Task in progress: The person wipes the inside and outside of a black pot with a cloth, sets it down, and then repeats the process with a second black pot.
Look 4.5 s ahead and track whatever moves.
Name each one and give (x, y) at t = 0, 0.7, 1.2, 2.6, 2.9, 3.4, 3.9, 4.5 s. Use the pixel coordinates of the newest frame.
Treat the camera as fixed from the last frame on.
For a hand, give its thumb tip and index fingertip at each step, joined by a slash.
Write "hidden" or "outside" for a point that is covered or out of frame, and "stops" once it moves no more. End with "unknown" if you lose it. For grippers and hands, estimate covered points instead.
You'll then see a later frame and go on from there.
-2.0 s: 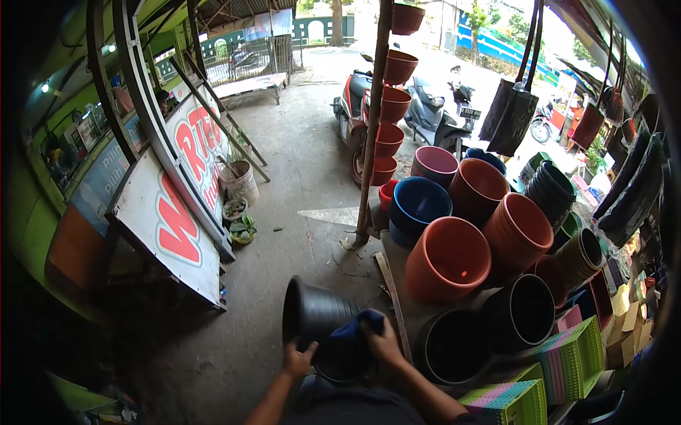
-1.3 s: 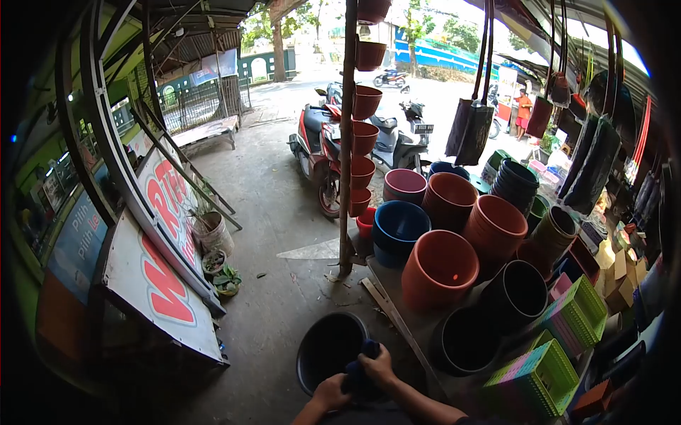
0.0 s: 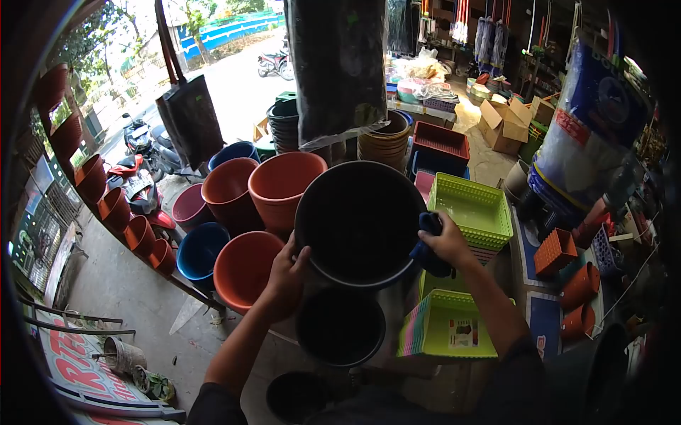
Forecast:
black plastic pot: (361, 224) (367, 235) (365, 236) (310, 296) stops
blue cloth: (429, 243) (411, 257) (408, 258) outside outside outside outside outside
left hand: (310, 248)/(304, 228) (330, 239)/(319, 230) (329, 242)/(318, 236) outside outside outside outside outside
right hand: (420, 235)/(430, 214) (404, 245)/(410, 224) (403, 248)/(409, 231) outside (225, 414)/(217, 409) outside outside outside

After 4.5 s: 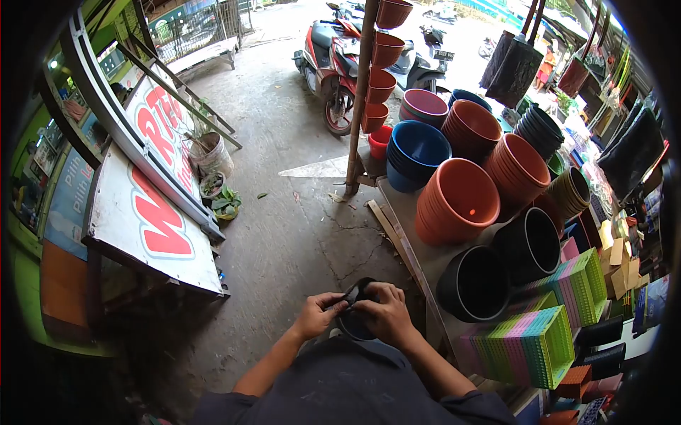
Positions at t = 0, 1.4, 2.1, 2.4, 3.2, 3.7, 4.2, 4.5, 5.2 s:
blue cloth: (352, 303) (340, 294) (347, 289) (350, 278) (343, 273) (350, 274) (351, 272) (373, 288) (392, 318)
left hand: (344, 305)/(349, 298) (322, 274)/(335, 268) (336, 286)/(324, 264) (332, 292)/(321, 264) (328, 272)/(344, 269) (324, 278)/(348, 273) (343, 287)/(358, 283) (358, 304)/(361, 299) (343, 320)/(333, 318)
right hand: (360, 315)/(358, 304) (350, 301)/(341, 298) (363, 292)/(364, 272) (372, 271)/(376, 254) (369, 290)/(367, 295) (371, 278)/(368, 272) (366, 285)/(355, 287) (381, 293)/(375, 289) (397, 312)/(403, 313)

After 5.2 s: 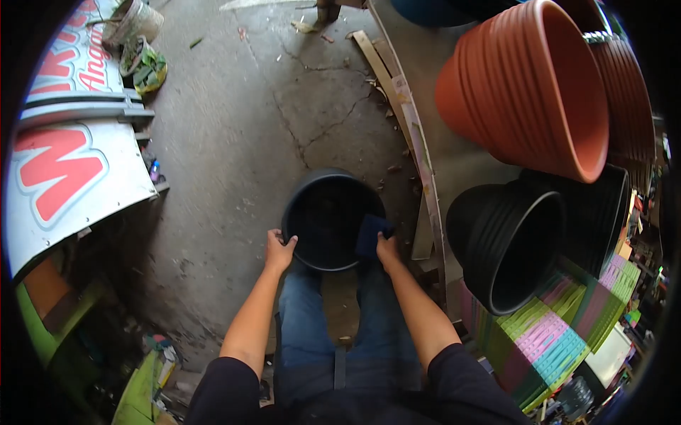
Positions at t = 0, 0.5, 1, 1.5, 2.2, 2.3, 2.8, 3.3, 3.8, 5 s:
black plastic pot: (333, 221) (329, 221) (346, 253) outside hidden hidden hidden hidden hidden hidden
blue cloth: (371, 235) (369, 227) (392, 251) hidden hidden hidden hidden (189, 364) hidden outside
left hand: (294, 240)/(280, 234) (291, 238)/(279, 235) (298, 278)/(282, 227) (249, 415)/(186, 365) outside outside outside/(157, 392) (144, 422)/(112, 410) (164, 419)/(131, 403) outside/(128, 402)
right hand: (380, 228)/(389, 226) (375, 226)/(383, 225) (395, 254)/(403, 246) (232, 255)/(258, 217) (287, 308)/(244, 277) (309, 296)/(289, 249) (217, 248)/(197, 216) (172, 371)/(177, 344) (301, 317)/(290, 288) outside

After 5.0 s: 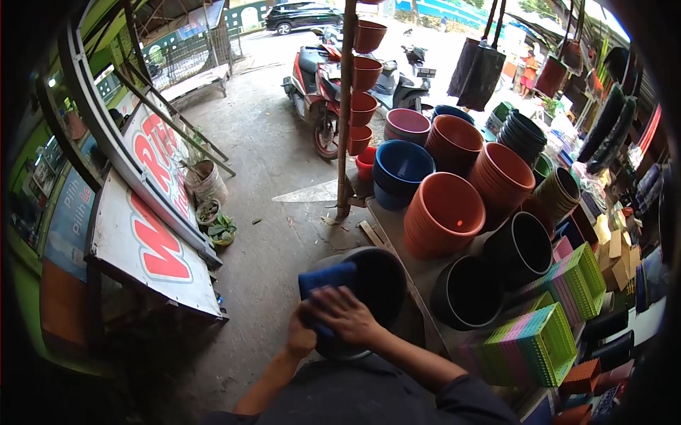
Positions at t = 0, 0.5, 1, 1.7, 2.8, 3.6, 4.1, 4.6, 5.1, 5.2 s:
black plastic pot: (356, 301) (344, 295) (343, 288) (347, 279) (339, 297) (360, 289) (373, 312) (349, 274) (383, 278) (394, 293)
blue cloth: (326, 287) (370, 246) (398, 263) (396, 286) (384, 300) (340, 308) (377, 261) (341, 309) (450, 272) (459, 267)
left hand: (319, 321)/(308, 286) (304, 325)/(303, 285) (297, 295)/(290, 283) (311, 287)/(301, 280) (350, 348)/(345, 321) (301, 290)/(327, 295) (330, 317)/(326, 333) (304, 274)/(324, 273) (313, 291)/(339, 278) (320, 298)/(347, 287)
right hand: (335, 316)/(325, 288) (370, 259)/(372, 227) (388, 280)/(395, 255) (380, 292)/(396, 279) (376, 304)/(390, 293) (341, 344)/(326, 314) (370, 265)/(369, 272) (334, 345)/(324, 316) (444, 278)/(436, 270) (457, 265)/(441, 264)

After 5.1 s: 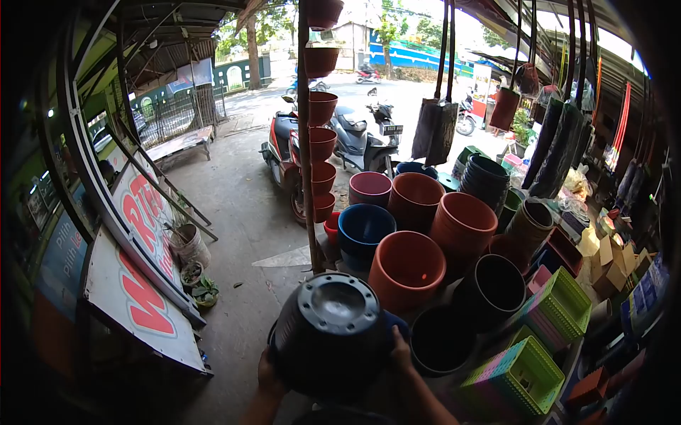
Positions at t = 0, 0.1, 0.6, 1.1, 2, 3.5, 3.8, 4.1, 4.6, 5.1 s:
black plastic pot: (330, 335) (340, 347) (354, 365) (348, 348) (349, 357) (337, 356) (344, 357) (352, 358) (419, 339) (507, 271)
blue cloth: (397, 326) (405, 321) (357, 329) (392, 366) (361, 368) (407, 371) (372, 374) (380, 383) (463, 371) (544, 308)
left hand: (268, 346)/(290, 335) (274, 352)/(297, 343) (327, 358)/(338, 359) (301, 355)/(325, 352) (311, 362)/(327, 362) (318, 364)/(318, 359) (346, 393)/(346, 387) (352, 400)/(352, 392) (373, 345)/(361, 329) (494, 270)/(486, 253)
right hand: (389, 333)/(385, 325) (402, 319)/(388, 320) (347, 349)/(346, 322) (369, 387)/(386, 361) (356, 402)/(346, 376) (417, 367)/(416, 360) (368, 363)/(383, 354) (376, 373)/(396, 360) (461, 359)/(475, 346) (541, 295)/(557, 278)

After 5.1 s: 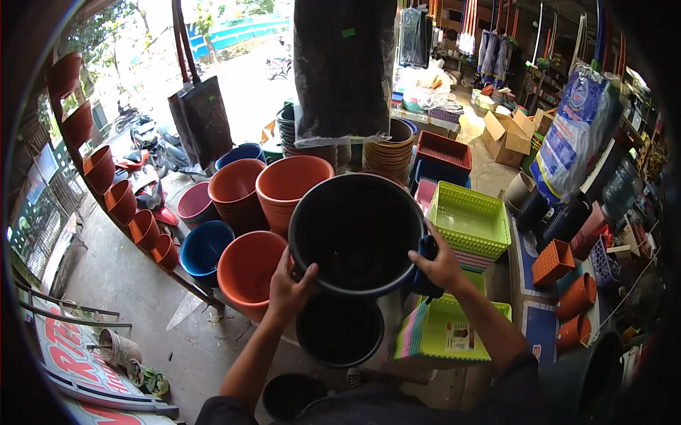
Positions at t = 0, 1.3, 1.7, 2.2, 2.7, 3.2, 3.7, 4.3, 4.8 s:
black plastic pot: (356, 235) (368, 243) stops
black plastic pot: (294, 396) (294, 396) (294, 396) (294, 396) (300, 400) (303, 400) (302, 400) (252, 401) (232, 402)
blue cloth: (426, 268) (408, 277) (339, 309) (280, 391) (318, 394) (321, 391) (318, 396) (259, 385) hidden
left hand: (315, 266)/(300, 245) (334, 254)/(323, 252) (294, 348)/(294, 348) (275, 418)/(274, 418) outside/(276, 424) (285, 424)/(277, 424) (278, 421)/(271, 417) outside/(209, 419) outside
right hand: (411, 256)/(428, 219) (393, 263)/(406, 253) (330, 315)/(334, 305) (283, 393)/(282, 390) (318, 393)/(317, 384) (318, 387)/(324, 378) (311, 387)/(321, 383) (250, 388)/(253, 382) (246, 423)/(235, 414)

